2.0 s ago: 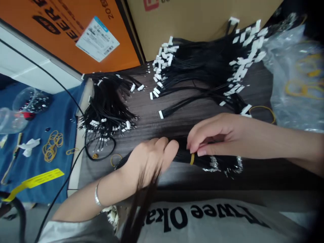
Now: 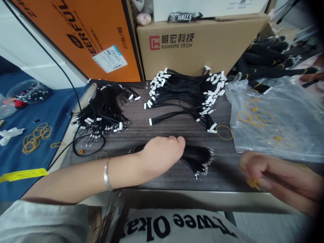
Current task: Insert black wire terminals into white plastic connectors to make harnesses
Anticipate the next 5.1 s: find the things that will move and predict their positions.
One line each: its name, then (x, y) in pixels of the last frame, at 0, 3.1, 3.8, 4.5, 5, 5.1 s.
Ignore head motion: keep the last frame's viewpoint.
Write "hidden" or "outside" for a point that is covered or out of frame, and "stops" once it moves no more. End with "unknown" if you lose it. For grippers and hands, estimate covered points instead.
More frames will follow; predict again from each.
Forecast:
black wire harness with white connectors: (182, 114) (182, 114) (182, 114) (182, 114) (176, 111) (178, 105)

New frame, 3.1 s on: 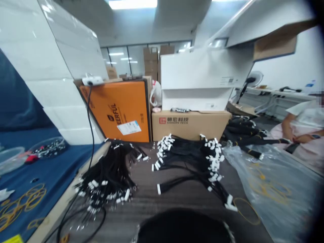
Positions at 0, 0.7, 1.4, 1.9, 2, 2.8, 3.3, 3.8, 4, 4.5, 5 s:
black wire harness with white connectors: (195, 178) (195, 178) (195, 178) (186, 171) (187, 166) (190, 166) (187, 172) (190, 172) (188, 173) (187, 173) (191, 179)

